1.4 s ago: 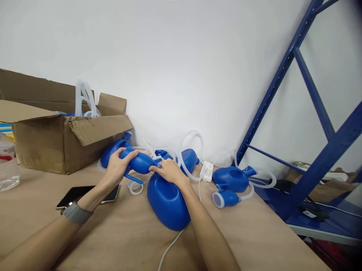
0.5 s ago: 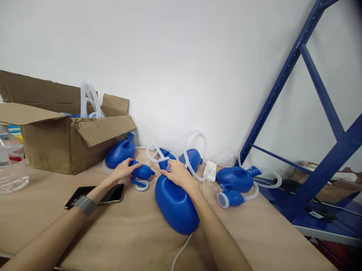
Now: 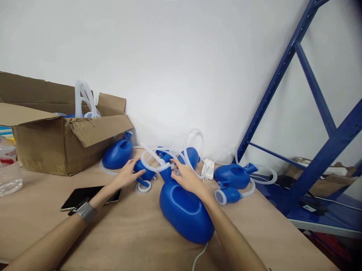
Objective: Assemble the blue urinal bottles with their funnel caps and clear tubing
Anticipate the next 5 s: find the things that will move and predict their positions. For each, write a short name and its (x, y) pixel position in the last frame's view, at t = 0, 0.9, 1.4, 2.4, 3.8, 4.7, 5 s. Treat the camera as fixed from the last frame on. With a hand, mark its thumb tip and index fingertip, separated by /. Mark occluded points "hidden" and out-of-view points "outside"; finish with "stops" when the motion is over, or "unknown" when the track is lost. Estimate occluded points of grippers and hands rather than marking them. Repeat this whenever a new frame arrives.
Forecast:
large blue urinal bottle: (186, 211) (187, 213) (188, 214) (190, 202) (197, 195) stops
blue funnel cup with handle: (145, 171) (144, 177) (144, 177) (144, 177) (142, 167) (142, 181) (152, 192)
clear tubing with connector cap: (152, 159) (149, 157) (152, 160) (138, 166) stops
white plastic ring: hidden hidden hidden hidden (129, 165) (128, 181) (139, 191)
left hand: (145, 169)/(141, 158) (167, 164)/(166, 167) (153, 164)/(154, 157) (154, 169)/(139, 175) (127, 155)/(137, 156) (133, 161)/(145, 163) (146, 172)/(155, 163)
right hand: (172, 172)/(169, 160) (167, 176)/(175, 152) (164, 186)/(164, 173) (172, 193)/(168, 181) (142, 176)/(148, 157) (140, 189)/(143, 169) (150, 191)/(152, 180)

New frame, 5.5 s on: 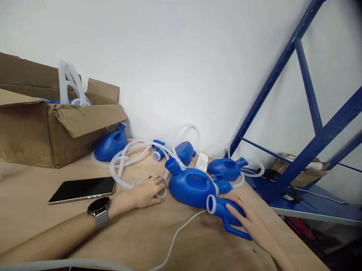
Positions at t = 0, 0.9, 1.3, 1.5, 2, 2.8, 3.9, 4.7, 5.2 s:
large blue urinal bottle: (192, 187) (191, 187) (191, 189) (188, 193) (188, 195) (190, 188) (191, 188) (186, 196) (187, 196)
blue funnel cup with handle: (229, 212) (242, 214) stops
white plastic ring: (211, 204) (225, 209) (225, 209) (225, 209) (225, 209) (225, 209) (225, 209) (225, 209) hidden
white plastic ring: (161, 191) (170, 161) (172, 166) (166, 175) (169, 170) (172, 164) (172, 164) (167, 177) (168, 176)
small clear plastic lid: (139, 183) (139, 183) (139, 183) hidden hidden hidden (168, 157) (171, 168) (173, 174)
left hand: (163, 199)/(167, 188) (175, 162)/(176, 158) (177, 172)/(174, 165) (185, 158)/(178, 169) (186, 163)/(195, 161) unknown
right hand: (225, 202)/(219, 198) (194, 179)/(194, 168) (192, 175)/(192, 171) (189, 179)/(189, 173) (189, 181)/(189, 174) (187, 173)/(186, 164) (191, 168)/(192, 167) (186, 168)/(186, 180) (177, 174)/(187, 180)

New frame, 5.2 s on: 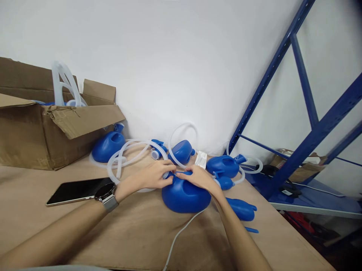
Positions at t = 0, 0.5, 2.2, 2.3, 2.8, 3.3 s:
large blue urinal bottle: (186, 193) (186, 194) (194, 187) stops
blue funnel cup with handle: (240, 210) (240, 210) (210, 180) (191, 168) (202, 150) (193, 154)
white plastic ring: hidden hidden (206, 170) (186, 159) (204, 136) (194, 143)
white plastic ring: (166, 175) (166, 175) hidden hidden (173, 165) (173, 165)
small clear plastic lid: (171, 172) hidden (181, 162) (180, 162) (175, 162) hidden
left hand: (172, 177)/(174, 177) (173, 179)/(174, 179) (189, 174)/(184, 147) (177, 161)/(177, 146) (159, 163)/(161, 155) (186, 163)/(182, 164)
right hand: (175, 172)/(185, 178) (175, 176)/(183, 178) (212, 187)/(206, 160) (187, 173)/(189, 151) (207, 143)/(199, 144) (197, 148)/(192, 148)

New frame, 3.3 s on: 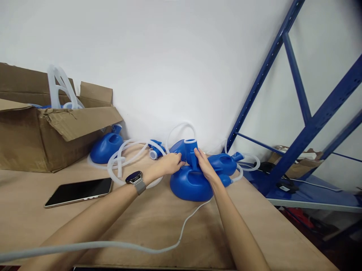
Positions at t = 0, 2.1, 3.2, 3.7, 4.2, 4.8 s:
blue funnel cup with handle: (191, 153) (176, 154) (172, 150) (175, 152) (158, 146) (140, 172)
white plastic ring: (191, 142) hidden hidden (163, 155) (147, 141) (132, 173)
small clear plastic lid: hidden (167, 138) hidden (163, 150) (144, 139) (130, 173)
left hand: (184, 162)/(180, 163) (180, 141)/(182, 136) (169, 139)/(169, 144) (175, 156)/(181, 146) (144, 140)/(147, 132) (122, 155)/(121, 155)
right hand: (194, 147)/(189, 147) (174, 139)/(167, 144) (171, 143)/(168, 129) (177, 140)/(173, 139) (158, 140)/(156, 139) (136, 171)/(136, 168)

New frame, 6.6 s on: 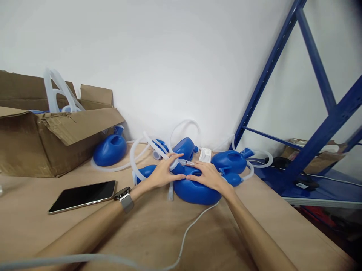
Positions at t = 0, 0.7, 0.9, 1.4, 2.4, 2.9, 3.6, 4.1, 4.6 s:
blue funnel cup with handle: (147, 174) (147, 174) (147, 174) (147, 174) (147, 174) (147, 174) (147, 174) (143, 166) (142, 159)
clear tubing with connector cap: (149, 154) (147, 154) (152, 152) (157, 151) (155, 151) (155, 151) (161, 158) (161, 158) (157, 163)
left hand: (185, 176)/(184, 153) (182, 174)/(183, 156) (185, 164)/(184, 162) (184, 162)/(183, 159) (184, 165)/(182, 159) (182, 164)/(181, 159) (155, 158)/(152, 165) (146, 170)/(143, 158) unknown
right hand: (185, 175)/(184, 163) (184, 174)/(185, 166) (190, 162)/(187, 167) (187, 167)/(186, 165) (188, 165)/(187, 165) (187, 166)/(187, 165) (189, 163)/(191, 162) (173, 203)/(173, 192) (172, 201)/(159, 198)

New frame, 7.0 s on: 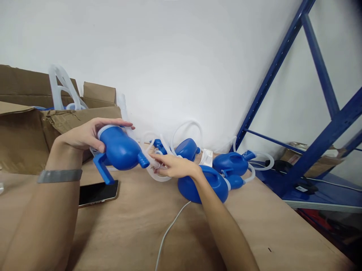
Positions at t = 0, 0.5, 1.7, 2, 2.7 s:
blue funnel cup with handle: (120, 148) (133, 139) (131, 111) (131, 104) (158, 118)
clear tubing with connector cap: (156, 160) (164, 164) (163, 160) (165, 159) (175, 158)
white plastic ring: (107, 131) (111, 125) (107, 110) (106, 107) (127, 119)
left hand: (111, 148)/(130, 126) (126, 143)/(137, 115) unknown
right hand: (154, 172)/(144, 155) (152, 156)/(147, 134) (169, 169)/(160, 172) (167, 159)/(154, 144) (174, 134)/(172, 140)

